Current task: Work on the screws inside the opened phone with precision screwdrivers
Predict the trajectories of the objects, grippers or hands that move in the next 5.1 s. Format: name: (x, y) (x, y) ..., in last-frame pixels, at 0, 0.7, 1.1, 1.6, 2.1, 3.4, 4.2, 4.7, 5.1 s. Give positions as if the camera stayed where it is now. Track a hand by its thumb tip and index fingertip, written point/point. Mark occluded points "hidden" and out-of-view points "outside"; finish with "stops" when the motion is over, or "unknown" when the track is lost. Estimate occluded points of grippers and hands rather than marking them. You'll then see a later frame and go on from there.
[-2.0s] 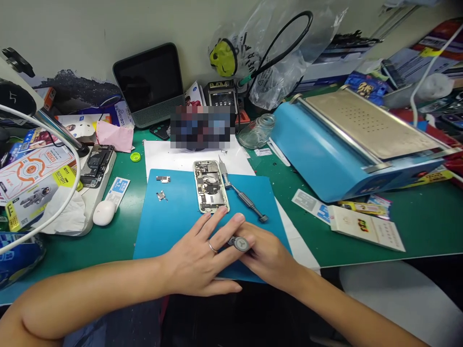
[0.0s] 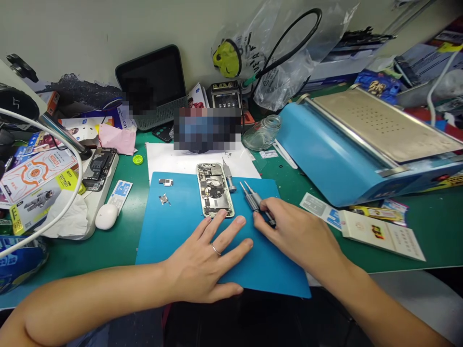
thick silver precision screwdriver: (255, 199) (239, 169) (243, 168) stops
thick silver precision screwdriver: (227, 173) (227, 173) (227, 173) (234, 175) (282, 167) (279, 177) (241, 201) (242, 212) (242, 221)
slim dark gray precision screwdriver: (257, 206) (235, 175) (234, 172) (238, 172) stops
left hand: (244, 295)/(251, 243) (245, 294)/(249, 242) (247, 296)/(247, 241) (248, 294)/(247, 241) (248, 296)/(246, 241) (247, 296)/(239, 238) (248, 294)/(239, 239) unknown
right hand: (256, 210)/(262, 214) (235, 178)/(239, 180) (234, 187)/(231, 186) (245, 179)/(241, 180) (310, 150)/(291, 156) (262, 180)/(277, 162) (237, 212)/(236, 208) unknown

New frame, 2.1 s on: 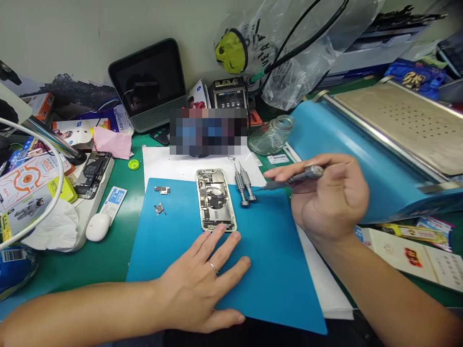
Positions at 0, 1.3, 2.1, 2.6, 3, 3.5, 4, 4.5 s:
thick silver precision screwdriver: (293, 179) (289, 192) (241, 224) (242, 238) (242, 251) (242, 205) (230, 210) (225, 213)
left hand: (249, 329)/(249, 262) (248, 327)/(241, 257) (250, 326)/(241, 258) unknown
right hand: (329, 164)/(304, 169) (268, 194)/(287, 178) (237, 237)/(234, 236) unknown

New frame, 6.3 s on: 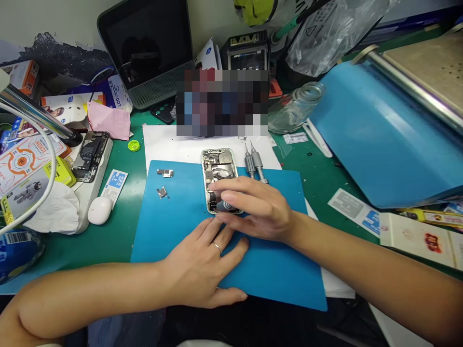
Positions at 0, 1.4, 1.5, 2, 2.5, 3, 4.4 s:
thick silver precision screwdriver: (225, 205) (226, 202) (226, 202) (238, 191) (230, 196) (230, 204) (245, 200)
right hand: (219, 211)/(218, 200) (222, 205)/(223, 188) (224, 205)/(223, 188) (226, 199)/(241, 171) (222, 208)/(231, 176) (224, 216)/(236, 184) (233, 209)/(261, 178)

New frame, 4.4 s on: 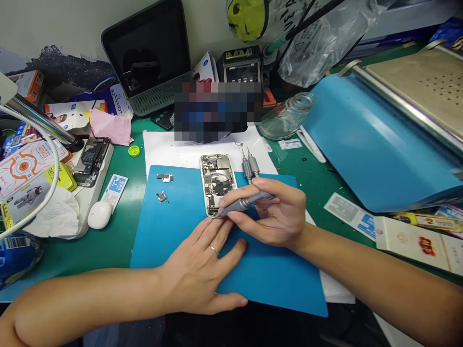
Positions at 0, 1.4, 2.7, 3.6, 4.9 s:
thick silver precision screwdriver: (242, 204) (253, 184) (267, 154) (241, 167) (243, 165)
left hand: (252, 306)/(245, 241) (252, 298)/(236, 223) (249, 311)/(249, 244) unknown
right hand: (231, 213)/(256, 182) (238, 194)/(272, 160) (248, 160)/(259, 139) (233, 174)/(231, 176) unknown

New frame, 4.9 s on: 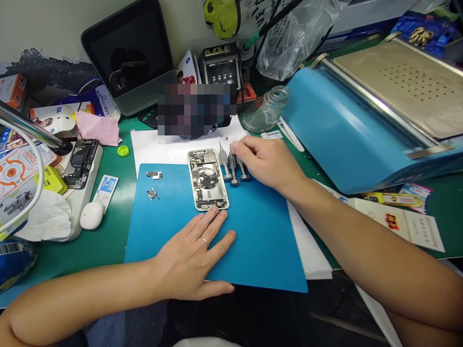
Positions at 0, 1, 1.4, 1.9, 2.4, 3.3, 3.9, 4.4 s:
slim dark gray precision screwdriver: hidden (236, 166) (237, 168) (248, 156) (244, 158) (245, 156) (247, 155) (262, 141)

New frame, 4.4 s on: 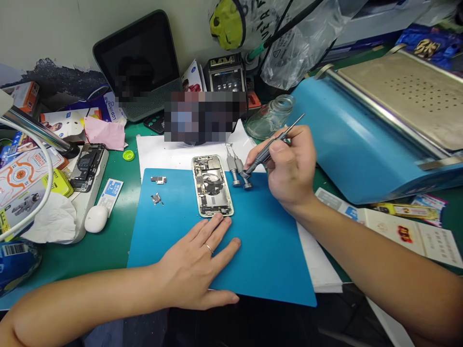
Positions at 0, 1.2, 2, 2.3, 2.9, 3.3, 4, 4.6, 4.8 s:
slim dark gray precision screwdriver: (269, 149) (282, 146) (246, 165) (225, 194) (219, 201) (222, 198) (238, 181) (236, 186) (236, 186)
right hand: (269, 141)/(273, 143) (267, 154)/(253, 148) (234, 179)/(260, 148) (219, 205)/(234, 181) (215, 210)/(220, 191) (217, 207)/(226, 189) (236, 184)/(249, 152) (231, 191)/(245, 159) (231, 192)/(245, 161)

